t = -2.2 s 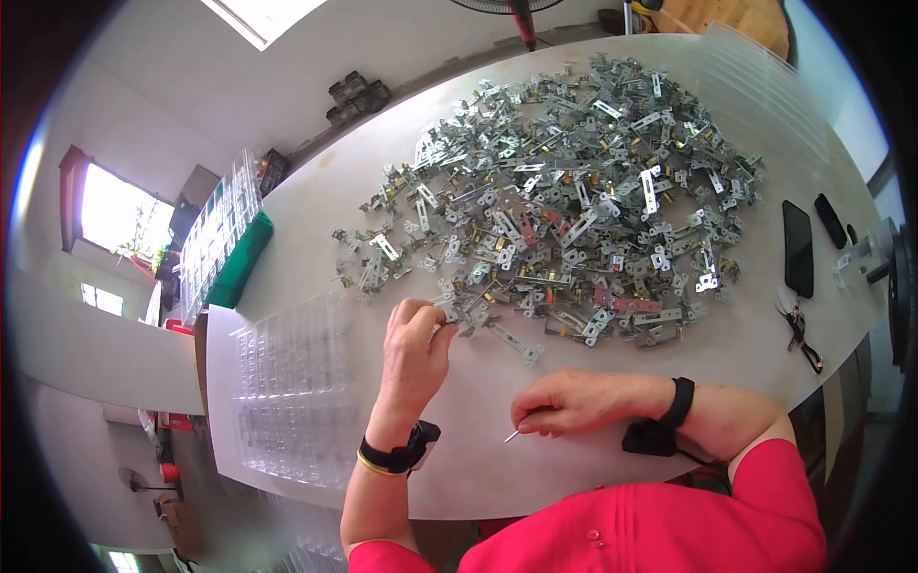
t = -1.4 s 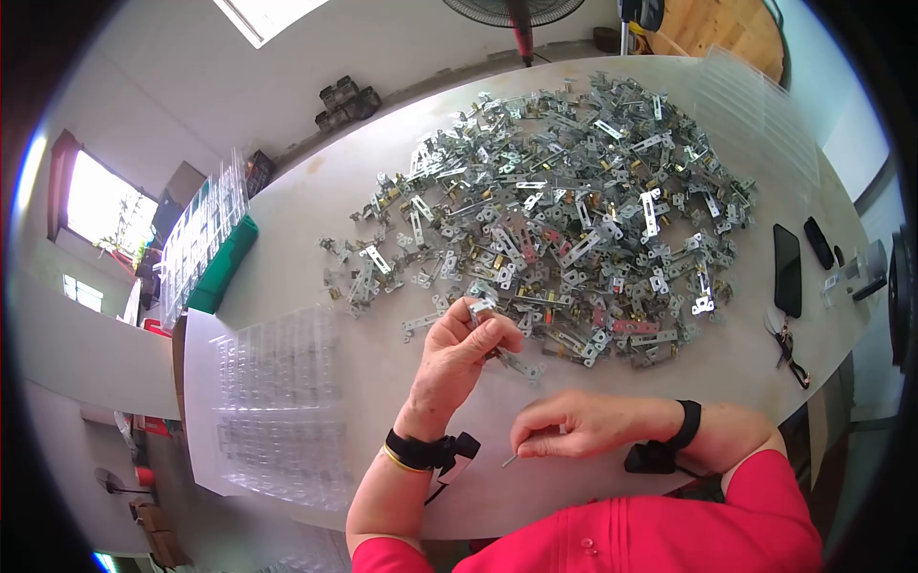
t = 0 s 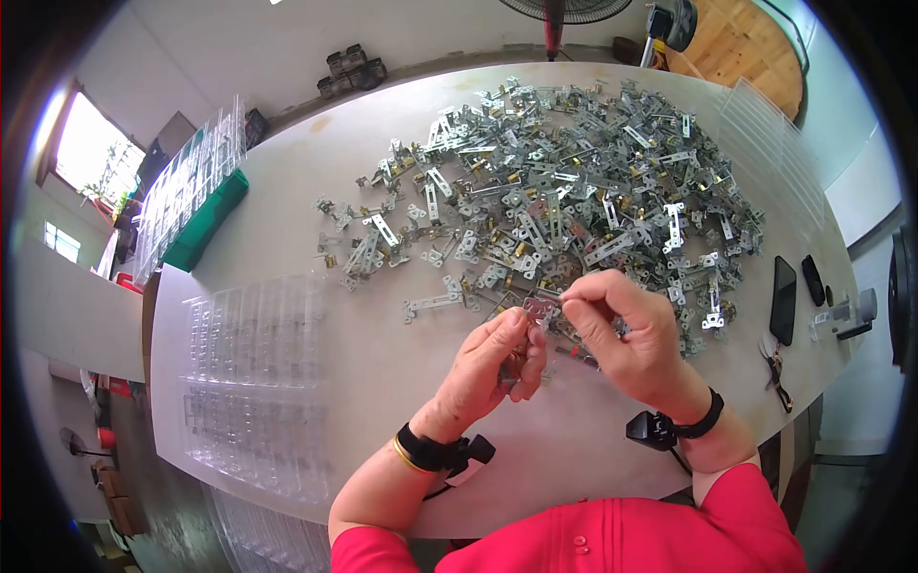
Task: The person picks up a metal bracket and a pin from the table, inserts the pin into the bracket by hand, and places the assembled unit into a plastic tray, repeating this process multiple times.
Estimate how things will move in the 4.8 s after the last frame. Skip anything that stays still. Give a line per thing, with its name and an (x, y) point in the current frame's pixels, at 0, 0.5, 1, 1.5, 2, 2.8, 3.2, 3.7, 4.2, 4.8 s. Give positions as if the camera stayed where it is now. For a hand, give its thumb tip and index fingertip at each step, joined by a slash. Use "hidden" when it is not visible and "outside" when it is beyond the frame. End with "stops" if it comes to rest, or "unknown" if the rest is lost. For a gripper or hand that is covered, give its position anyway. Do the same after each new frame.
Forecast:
thin metal pin: (556, 302) (549, 316) (545, 322) (564, 311) (554, 312) (566, 312) (559, 320) (554, 353) (584, 283) (559, 293)
slotted metal bracket: (528, 329) (520, 343) (524, 330) (551, 345) (550, 339) (548, 328) (554, 344) (527, 349) (535, 304) (501, 317)
left hand: (513, 309)/(542, 343) (511, 308)/(533, 336) (544, 332)/(532, 338) (561, 348)/(547, 351) unknown
right hand: (574, 306)/(573, 297) (564, 323)/(566, 313) (563, 331)/(558, 313) (575, 314)/(578, 310) (569, 321)/(571, 316) (578, 319)/(565, 304) (573, 328)/(561, 332) (571, 355)/(568, 346) (596, 292)/(588, 288) (569, 306)/(564, 307)

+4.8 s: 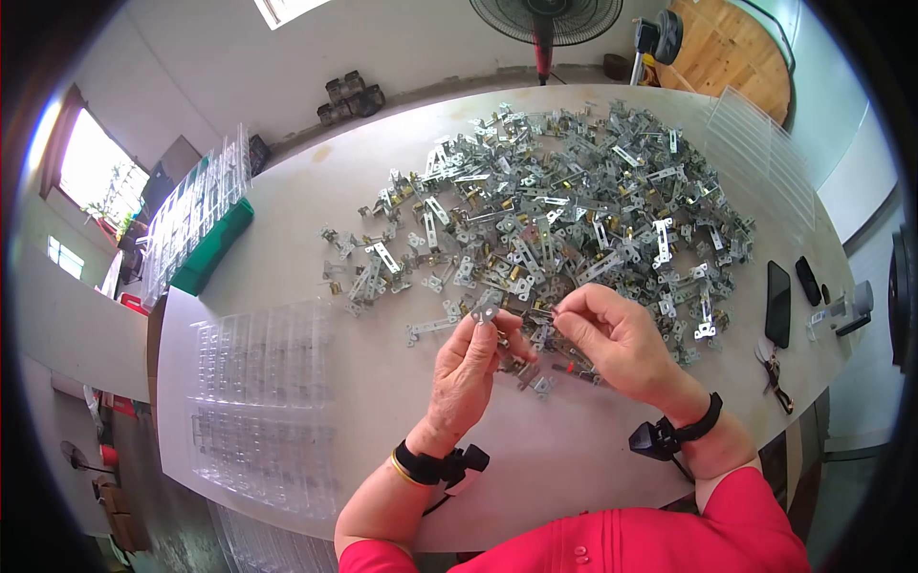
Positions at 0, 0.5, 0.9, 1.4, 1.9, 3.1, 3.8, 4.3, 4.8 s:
thin metal pin: (549, 312) (540, 336) (541, 345) (544, 337) (546, 328) (547, 347) (543, 342) (553, 329) (559, 318)
slotted metal bracket: (496, 337) (516, 357) (533, 343) (537, 367) (506, 358) (534, 370) (527, 364) (532, 354) (537, 346)
left hand: (483, 325)/(516, 317) (515, 339)/(534, 342) (531, 349)/(534, 350) (554, 365)/(552, 363) (500, 331)/(525, 346) (553, 373)/(552, 367) (545, 357)/(534, 353) (542, 358)/(536, 346) (491, 331)/(524, 339)
right hand: (559, 324)/(555, 325) (556, 344)/(557, 339) (559, 346)/(561, 328) (562, 346)/(563, 339) (563, 336)/(566, 333) (559, 344)/(554, 348) (556, 345)/(559, 345) (564, 334)/(567, 335) (572, 320)/(573, 323)

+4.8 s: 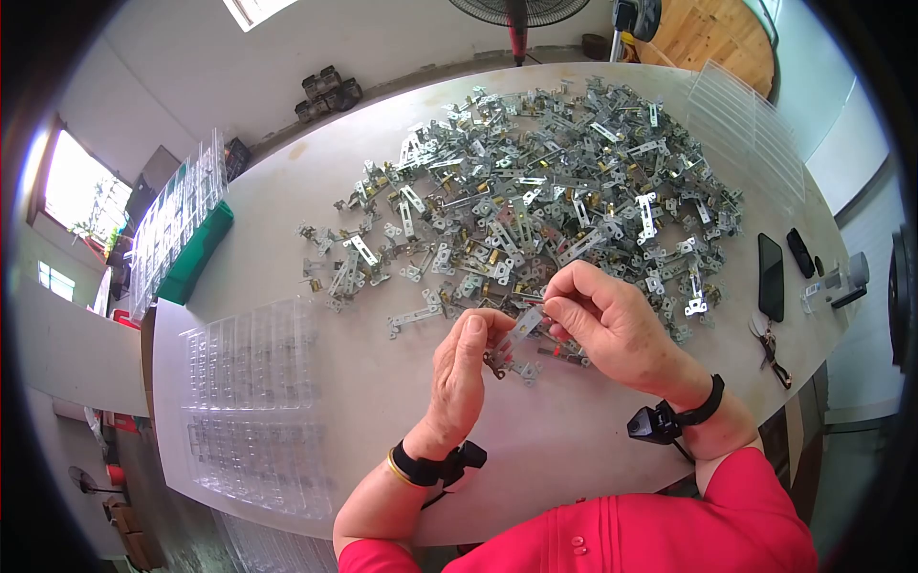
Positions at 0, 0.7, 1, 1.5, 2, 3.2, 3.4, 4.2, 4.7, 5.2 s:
thin metal pin: (538, 301) (527, 298) (490, 407) (523, 325) (524, 325) (528, 307) (527, 308) (544, 316) hidden hidden
slotted metal bracket: (518, 331) (513, 326) (488, 335) (499, 348) (500, 338) (488, 348) (490, 347) (522, 330) (545, 357) (553, 370)
left hand: (469, 318)/(505, 324) (476, 312)/(501, 322) (470, 310)/(478, 301) (497, 324)/(498, 307) (508, 333)/(498, 310) (496, 325)/(483, 311) (496, 326)/(482, 311) (515, 345)/(499, 323) (552, 358)/(543, 341) (556, 367)/(548, 359)
right hand: (552, 303)/(554, 305) (552, 321)/(549, 309) (524, 401)/(510, 389) (541, 335)/(548, 331) (542, 334)/(547, 325) (546, 319)/(548, 312) (545, 320)/(549, 312) (552, 318)/(540, 316) (557, 314)/(553, 319) (578, 340)/(570, 344)

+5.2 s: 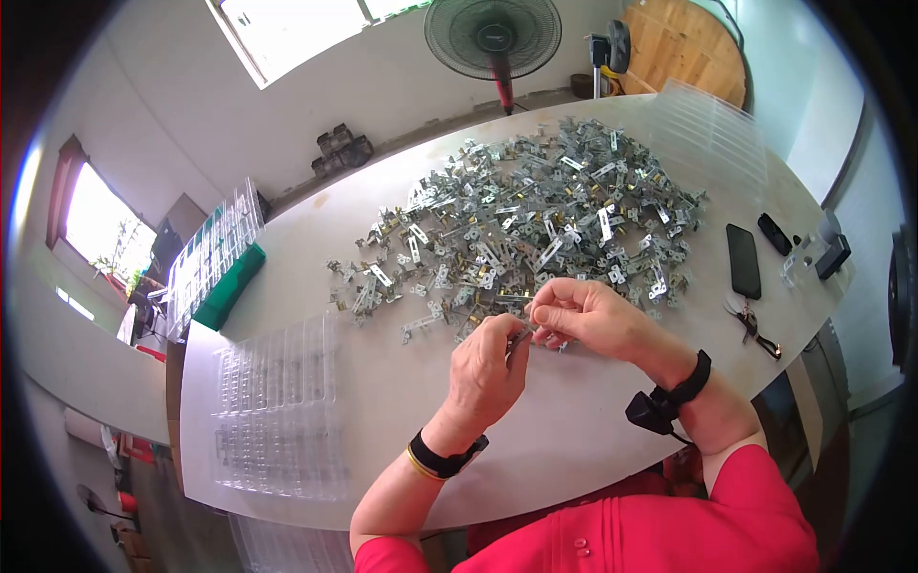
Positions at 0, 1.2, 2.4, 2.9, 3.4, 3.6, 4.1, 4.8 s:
thin metal pin: hidden (512, 291) (513, 304) (506, 314) (500, 431) (504, 429) (504, 419) (503, 419)
slotted metal bracket: (522, 337) (497, 310) (507, 334) (486, 333) (218, 363) (202, 382) (213, 380) (217, 380)
left hand: (527, 338)/(516, 327) (490, 336)/(485, 322) (495, 351)/(494, 339) (476, 359)/(466, 347) (216, 365)/(216, 363) (200, 386)/(201, 389) (209, 388)/(209, 388) (211, 386)/(211, 386)
right hand: (536, 309)/(533, 315) (528, 297)/(524, 296) (528, 305)/(523, 307) (515, 310)/(509, 315) (510, 424)/(509, 428) (511, 426)/(513, 429) (509, 416)/(512, 421) (508, 416)/(511, 421)

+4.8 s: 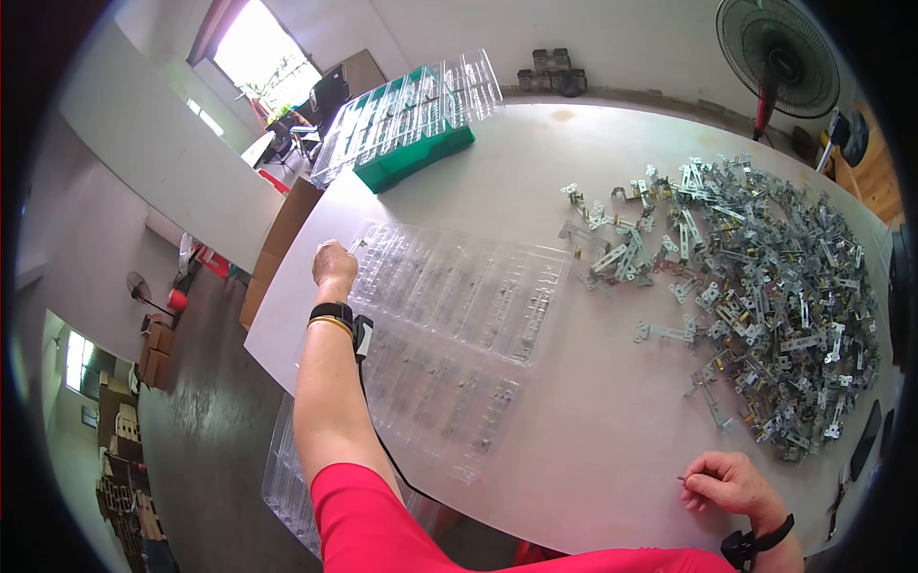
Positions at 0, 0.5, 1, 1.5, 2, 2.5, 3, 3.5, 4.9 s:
left hand: (344, 255)/(342, 254) (350, 251)/(349, 252) (699, 323)/(613, 371) unknown

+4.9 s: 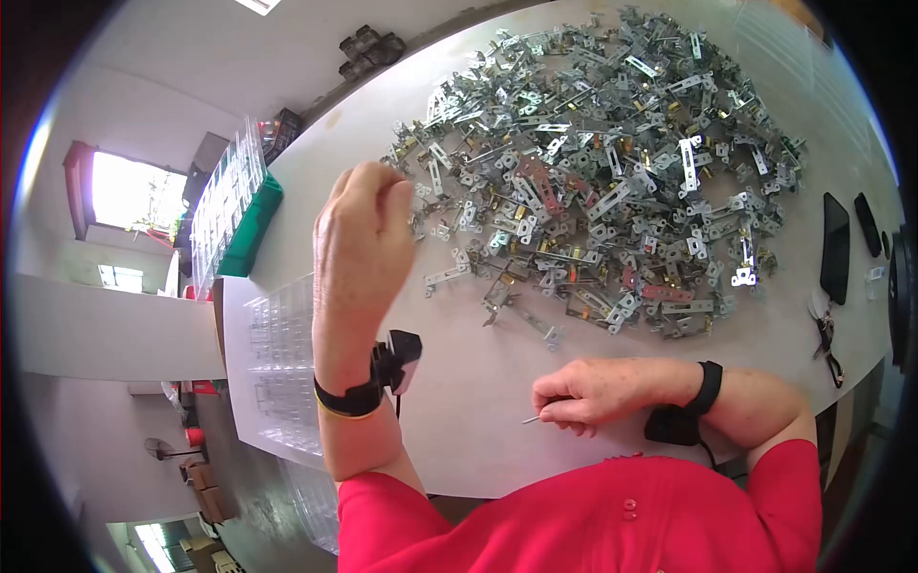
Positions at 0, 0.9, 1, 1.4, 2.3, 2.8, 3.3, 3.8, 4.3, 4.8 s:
thin metal pin: (532, 420) (533, 419) (533, 419) (532, 420) (533, 419) (534, 419) (533, 419) (534, 422) (535, 436) (535, 384)
shiny slotted metal bracket: hidden (396, 218) (397, 219) (425, 235) (442, 220) stops
left hand: (401, 186)/(397, 191) (392, 243)/(382, 246) (392, 246)/(385, 249) (415, 235)/(405, 236) (348, 245)/(348, 231) (367, 203)/(364, 184) (355, 214)/(344, 206) (471, 252)/(452, 247) (503, 298)/(484, 277) (503, 259)/(506, 248)
right hand: (546, 416)/(556, 421) (547, 417)/(554, 420) (547, 417)/(553, 420) (547, 415)/(555, 420) (547, 415)/(554, 420) (547, 415)/(555, 420) (547, 416)/(555, 420) (548, 418)/(555, 423) (547, 433)/(552, 432) (533, 354)/(536, 352)

